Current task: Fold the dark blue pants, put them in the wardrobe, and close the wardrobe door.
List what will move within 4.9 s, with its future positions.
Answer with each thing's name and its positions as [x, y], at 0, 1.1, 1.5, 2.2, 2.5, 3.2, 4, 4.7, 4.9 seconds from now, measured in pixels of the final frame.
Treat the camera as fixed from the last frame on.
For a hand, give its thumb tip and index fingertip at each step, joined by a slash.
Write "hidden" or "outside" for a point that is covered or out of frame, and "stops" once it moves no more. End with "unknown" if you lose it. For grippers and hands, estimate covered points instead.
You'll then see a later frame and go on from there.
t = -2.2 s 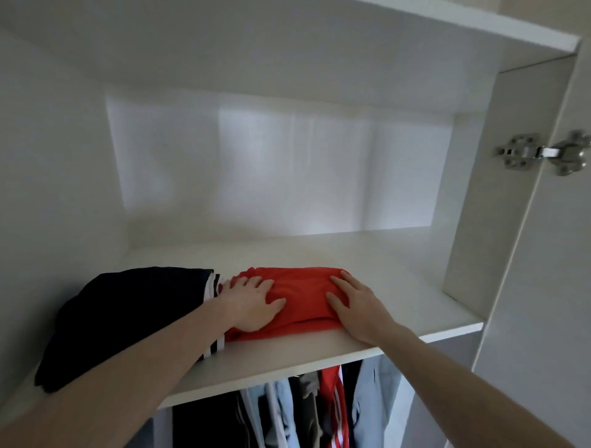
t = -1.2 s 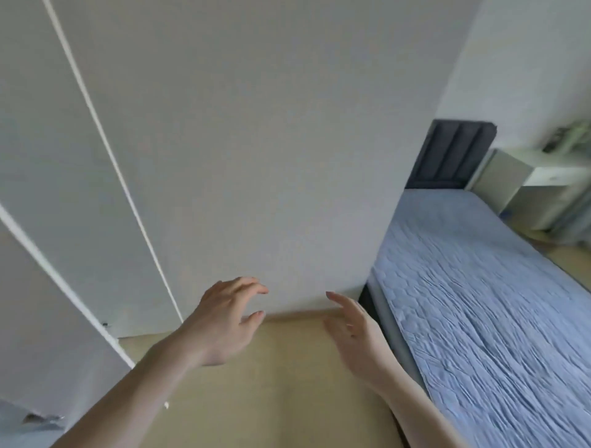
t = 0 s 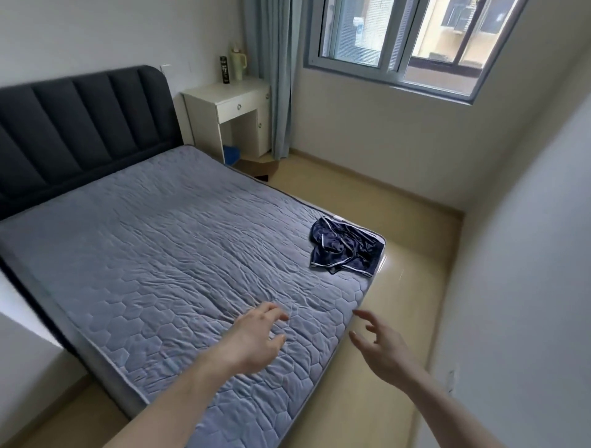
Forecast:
dark blue pants with white stripes: [345, 247] [345, 247] [345, 247] [352, 223] [350, 232] [305, 224] [237, 160] [252, 211] [261, 255]
left hand: [286, 332]/[288, 315] [335, 249]/[334, 249] [339, 264]/[338, 264] [359, 206]/[345, 191] [339, 195]/[339, 193] [302, 190]/[287, 187] [198, 91]/[195, 93] [252, 222]/[251, 215] [268, 280]/[270, 275]
right hand: [349, 330]/[350, 310] [370, 257]/[365, 256] [368, 274]/[364, 275] [359, 194]/[355, 184] [355, 196]/[350, 188] [305, 156]/[306, 161] [266, 84]/[256, 85] [298, 178]/[284, 179] [306, 229]/[291, 234]

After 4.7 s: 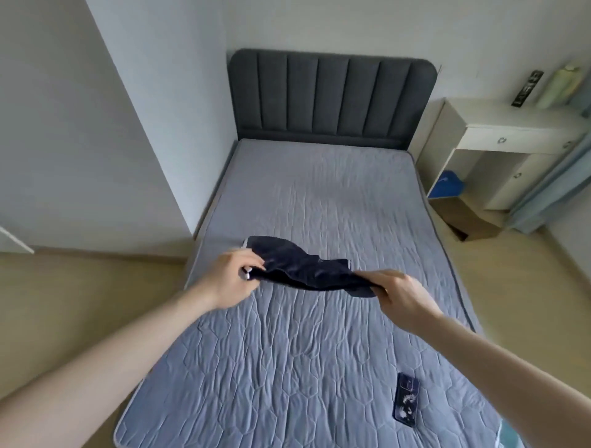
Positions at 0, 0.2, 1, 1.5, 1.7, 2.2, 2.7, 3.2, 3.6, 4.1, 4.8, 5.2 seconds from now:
dark blue pants with white stripes: [303, 268] [295, 314] [299, 363] [316, 357] [318, 355] [315, 351] [318, 348] [326, 336] [326, 341] [324, 357] [323, 373] [322, 369]
left hand: [252, 283]/[262, 274] [249, 347]/[261, 344] [264, 431]/[275, 438] outside outside [280, 323]/[279, 311] [281, 304]/[286, 294] [322, 267]/[327, 265] [322, 300]/[326, 290] [306, 380]/[296, 367] outside [306, 431]/[294, 421]
right hand: [376, 286]/[356, 271] [355, 347]/[333, 332] outside [389, 446]/[373, 437] [380, 441]/[368, 432] [320, 350]/[325, 342] [329, 360]/[328, 360] [340, 362]/[345, 363] [336, 371]/[339, 373] [340, 400]/[348, 401] outside [338, 441]/outside

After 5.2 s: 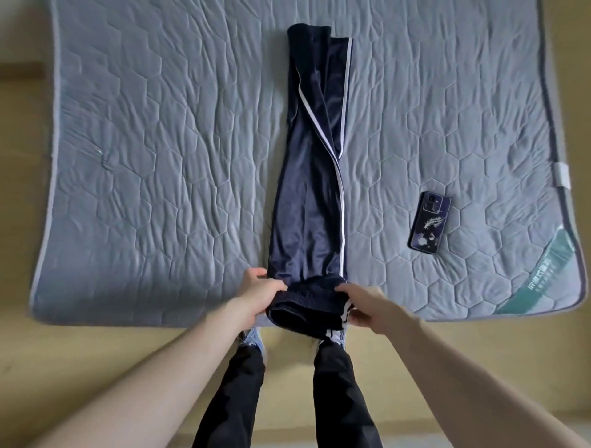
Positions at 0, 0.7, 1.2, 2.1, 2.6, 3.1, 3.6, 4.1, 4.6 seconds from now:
dark blue pants with white stripes: [309, 199] [312, 180] [308, 255] [316, 161] [317, 161] [322, 197] [316, 211] [265, 234] hidden
left hand: [287, 283]/[270, 271] [291, 246]/[264, 244] [280, 335]/[273, 342] [287, 115]/[282, 132] [334, 124]/[315, 80] [296, 169]/[278, 169] [285, 179]/[278, 183] [153, 204]/[147, 214] unknown
right hand: [335, 290]/[341, 298] [326, 250]/[336, 253] [336, 332]/[343, 336] [347, 143]/[359, 148] [320, 212]/[326, 222] [372, 210]/[375, 218] [366, 204]/[368, 204] [351, 177]/[353, 175] unknown

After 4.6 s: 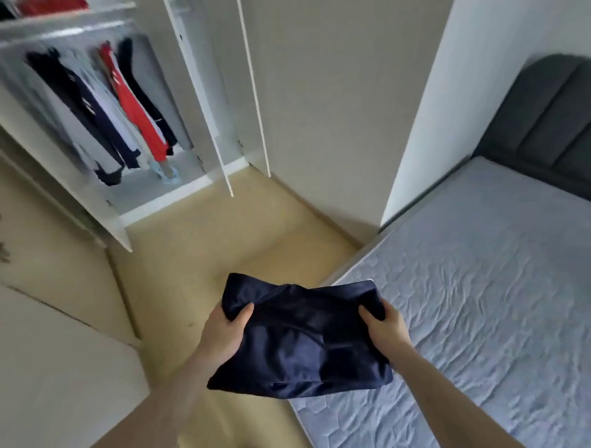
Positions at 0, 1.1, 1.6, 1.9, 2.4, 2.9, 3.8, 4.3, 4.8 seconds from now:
dark blue pants with white stripes: [303, 337] [67, 80] [51, 27] outside outside outside outside stops
left hand: [250, 300]/[247, 300] outside outside outside outside outside outside outside outside
right hand: [359, 308]/[360, 307] [110, 48]/[110, 48] [87, 4]/[87, 3] outside outside outside outside outside outside

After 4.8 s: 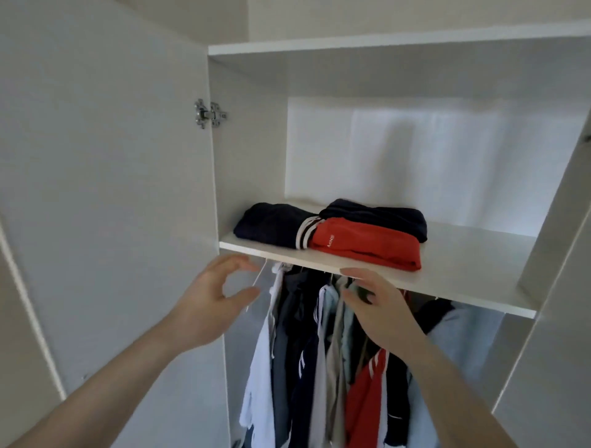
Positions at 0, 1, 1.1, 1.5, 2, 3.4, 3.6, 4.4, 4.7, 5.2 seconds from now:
white wardrobe door: [115, 249] [45, 341] [48, 328] [146, 294] [229, 266] [243, 224] [488, 321] stops
white wardrobe door: [559, 360] [559, 360] [559, 360] [559, 360] outside [431, 267] stops
left hand: [253, 289]/[257, 271] [78, 333]/[61, 306] [106, 333]/[88, 310] [244, 328]/[234, 284] [300, 321]/[310, 262] [305, 307]/[323, 265] [339, 324]/[360, 280] outside outside [460, 408]/[470, 356]
right hand: [343, 289]/[338, 272] outside outside unknown

